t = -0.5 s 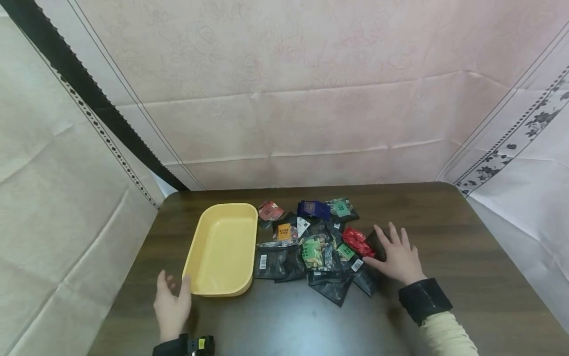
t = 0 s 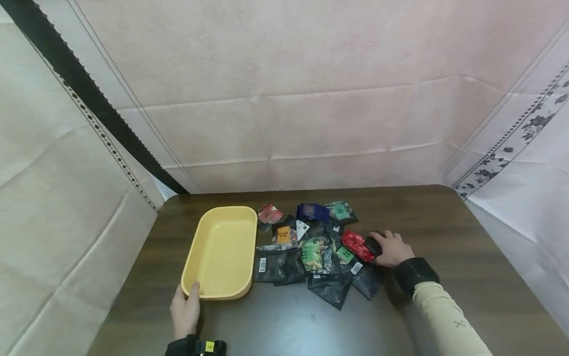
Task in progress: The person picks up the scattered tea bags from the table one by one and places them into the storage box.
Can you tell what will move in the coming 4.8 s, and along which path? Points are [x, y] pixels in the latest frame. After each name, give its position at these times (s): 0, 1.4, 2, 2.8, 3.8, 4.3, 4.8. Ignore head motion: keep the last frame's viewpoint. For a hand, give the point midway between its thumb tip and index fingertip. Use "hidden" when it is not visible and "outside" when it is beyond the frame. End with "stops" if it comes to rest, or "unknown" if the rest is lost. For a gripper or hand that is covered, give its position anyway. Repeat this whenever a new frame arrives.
small black tea packet: [374, 246] [216, 260] [208, 272] stops
shiny red tea packet: [357, 246] [357, 246] [357, 246] hidden [336, 230] [271, 233] [211, 258]
right hand: [369, 248] [216, 261] [211, 252] [330, 233] [338, 231] [275, 231] [217, 256]

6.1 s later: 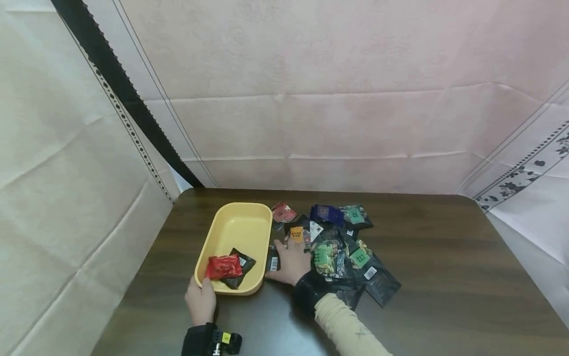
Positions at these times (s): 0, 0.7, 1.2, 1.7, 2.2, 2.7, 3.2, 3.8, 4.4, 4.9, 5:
black tea sachet with barcode: [276, 263] [276, 260] [275, 242] [237, 247] [226, 272] stops
tea sachet with bright green label: [327, 256] [327, 256] [327, 256] [327, 256] [327, 256] [327, 256] [327, 256] [325, 266] [309, 252] [248, 251] [240, 252]
right hand: [269, 258] [278, 264] [278, 242] [235, 249] [226, 255] [281, 249] [306, 259] [318, 256] [301, 237] [244, 239] [236, 241]

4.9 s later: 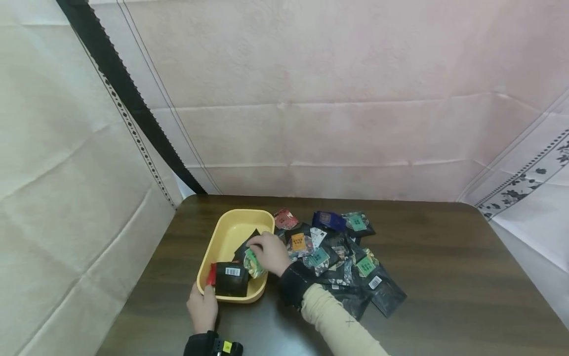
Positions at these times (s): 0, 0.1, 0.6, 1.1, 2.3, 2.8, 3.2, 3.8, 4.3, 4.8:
tea sachet with bright green label: [251, 256] [243, 258] [232, 279] stops
black tea sachet with barcode: [385, 293] [385, 293] [385, 293] [385, 293] [382, 281] [369, 265] [330, 248] [263, 242] [254, 239] [244, 236]
right hand: [247, 245] [239, 246] [242, 249] [293, 248] [378, 284] [364, 266] [326, 251] [265, 247] [222, 248] [270, 231]

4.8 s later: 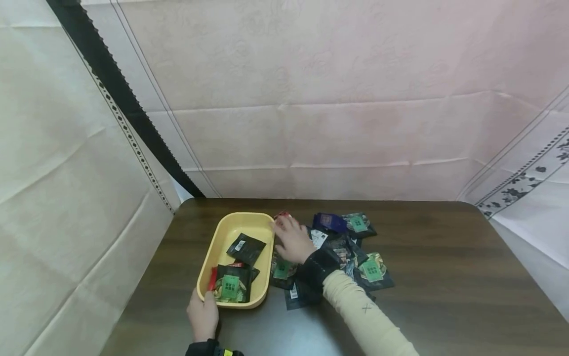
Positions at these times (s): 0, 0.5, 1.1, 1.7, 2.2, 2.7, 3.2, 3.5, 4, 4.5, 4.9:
dark purple tea packet: [330, 222] [330, 222] [320, 221] [294, 211] [239, 233] [231, 253] stops
patterned tea sachet with green label: [283, 271] [283, 271] [283, 271] [283, 271] [283, 271] [283, 271] [283, 271] [283, 271] [277, 267] [277, 242] [242, 237]
right hand: [269, 234] [310, 216] [317, 223] [290, 216] [232, 232] [241, 229] [281, 249] [272, 272] [278, 273] [274, 250] [239, 248]

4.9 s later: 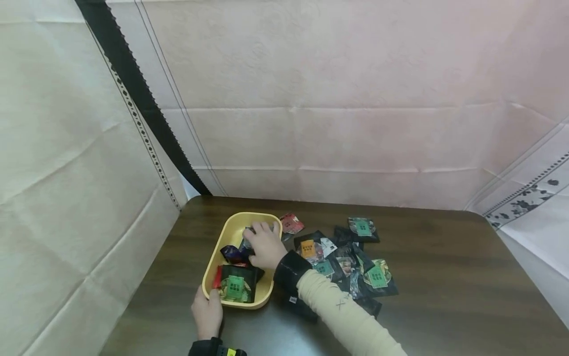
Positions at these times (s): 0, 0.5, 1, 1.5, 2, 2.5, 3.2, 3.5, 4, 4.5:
black tea sachet with barcode: [301, 307] [301, 307] [301, 307] [301, 307] [296, 304] [294, 283] [249, 235] stops
right hand: [245, 247] [231, 246] [272, 260] [288, 304] [290, 308] [293, 287] [250, 228] [251, 221] [275, 237] [289, 246]

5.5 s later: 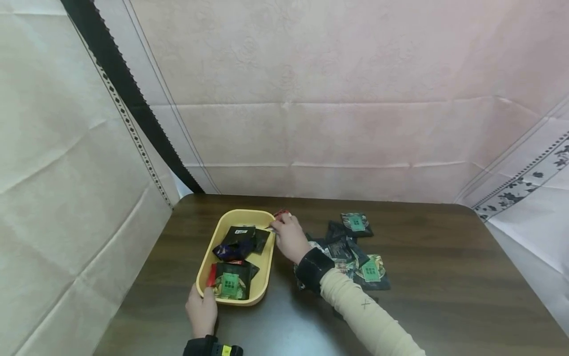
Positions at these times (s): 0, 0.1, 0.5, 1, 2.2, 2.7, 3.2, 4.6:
tea sachet with orange label: [272, 231] [261, 235] [239, 235] [247, 234] stops
tea sachet with white label: [314, 238] [314, 238] [314, 238] [314, 238] [299, 234] [260, 225] hidden [259, 237]
right hand: [271, 229] [261, 231] [234, 236] [241, 235] [291, 239] [253, 232] [227, 237] [295, 275]

